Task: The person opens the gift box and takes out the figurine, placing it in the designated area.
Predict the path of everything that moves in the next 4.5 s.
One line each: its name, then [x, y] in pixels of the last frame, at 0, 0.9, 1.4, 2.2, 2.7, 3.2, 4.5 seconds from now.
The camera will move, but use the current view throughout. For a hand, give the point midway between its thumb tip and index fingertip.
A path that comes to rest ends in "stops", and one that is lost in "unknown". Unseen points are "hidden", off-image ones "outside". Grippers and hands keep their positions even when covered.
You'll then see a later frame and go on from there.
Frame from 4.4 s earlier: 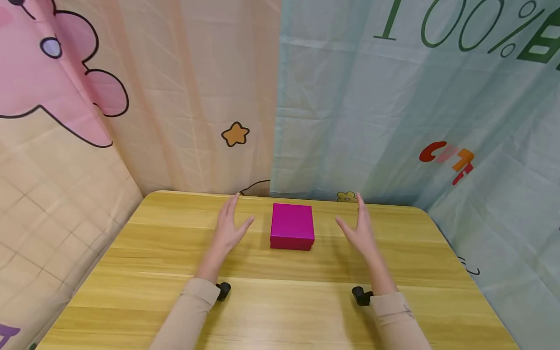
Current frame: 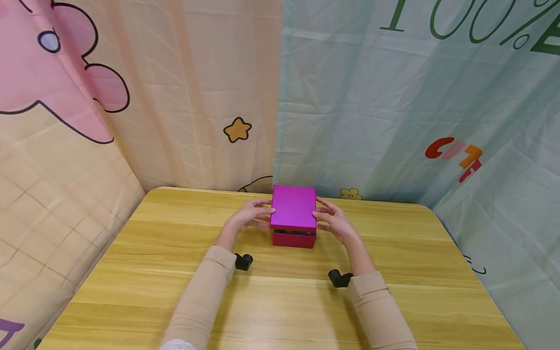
magenta gift box lid: [293, 208] [290, 201] [292, 201] [288, 206] [286, 206] [279, 207] [240, 210]
left hand: [271, 207] [266, 198] [266, 197] [265, 197] [263, 199] [256, 200] [217, 205]
right hand: [313, 205] [312, 197] [313, 195] [310, 198] [307, 201] [299, 203] [260, 205]

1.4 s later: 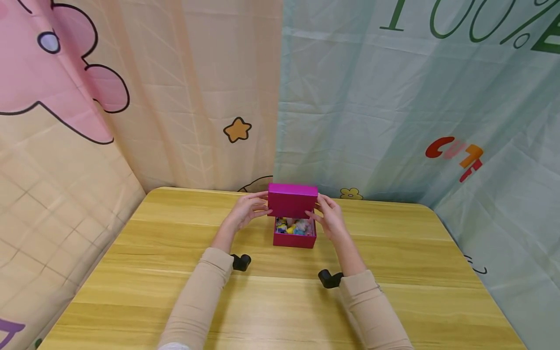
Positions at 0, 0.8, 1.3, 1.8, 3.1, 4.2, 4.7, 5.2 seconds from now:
magenta gift box lid: [292, 201] [288, 206] [286, 206] [279, 207] [241, 210] [230, 225] stops
left hand: [266, 198] [265, 197] [263, 199] [256, 200] [218, 205] [207, 220] stops
right hand: [313, 195] [310, 198] [307, 201] [299, 203] [260, 205] [248, 222] stops

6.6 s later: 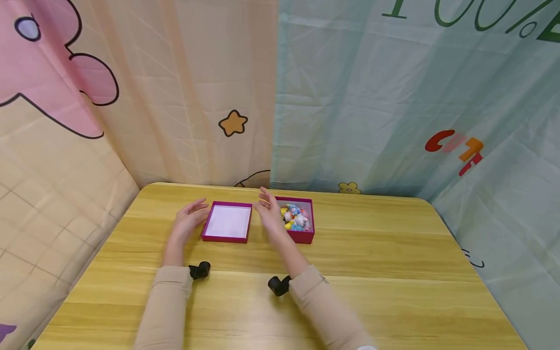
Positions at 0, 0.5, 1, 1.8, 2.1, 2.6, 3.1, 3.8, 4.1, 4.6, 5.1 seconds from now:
small pale blue figurine: hidden hidden hidden hidden hidden hidden hidden hidden hidden [292, 220] [285, 240]
left hand: [203, 205] [222, 200] [255, 206] [272, 212] stops
right hand: [254, 196] [283, 188] [297, 197] [292, 209] [290, 210] [290, 209] [290, 209] [292, 207] [292, 208] [288, 222] [282, 240]

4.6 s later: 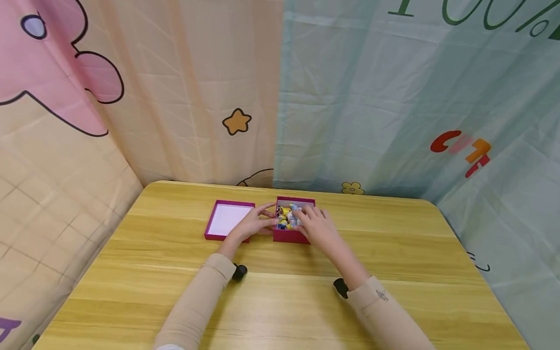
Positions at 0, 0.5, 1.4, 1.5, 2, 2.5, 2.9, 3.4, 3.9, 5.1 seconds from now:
small pale blue figurine: [295, 220] [287, 240] [285, 258] [285, 260] [288, 265] stops
right hand: [291, 222] [285, 240] [281, 258] [281, 260] [283, 265] [285, 268] [286, 268] [286, 257] [289, 224] [283, 220]

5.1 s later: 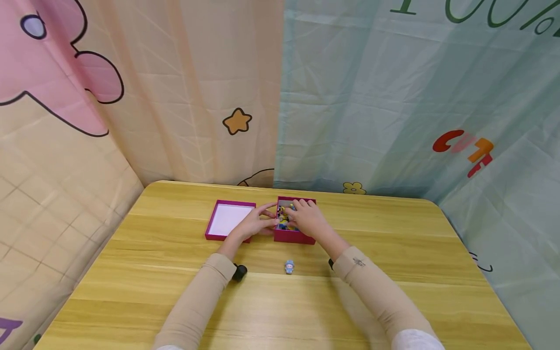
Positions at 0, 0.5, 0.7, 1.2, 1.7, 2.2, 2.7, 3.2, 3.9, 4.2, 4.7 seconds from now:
right hand: [284, 220] [283, 220] [283, 220] [282, 219] [283, 218] [283, 216] [284, 215] [289, 213] stops

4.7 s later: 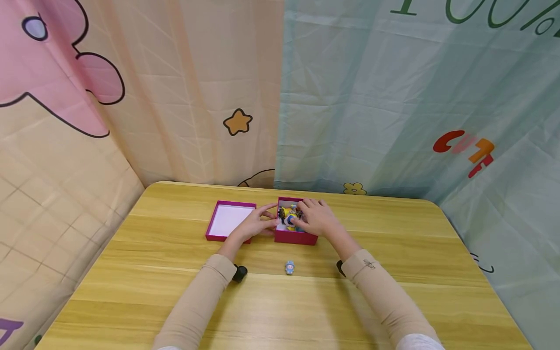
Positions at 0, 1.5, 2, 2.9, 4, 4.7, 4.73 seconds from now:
yellow and blue rabbit figurine: [291, 219] [293, 217] [295, 216] [303, 227] [314, 250] [316, 265] [316, 265]
right hand: [293, 216] [291, 216] [292, 215] [299, 224] [310, 246] [312, 263] [312, 263]

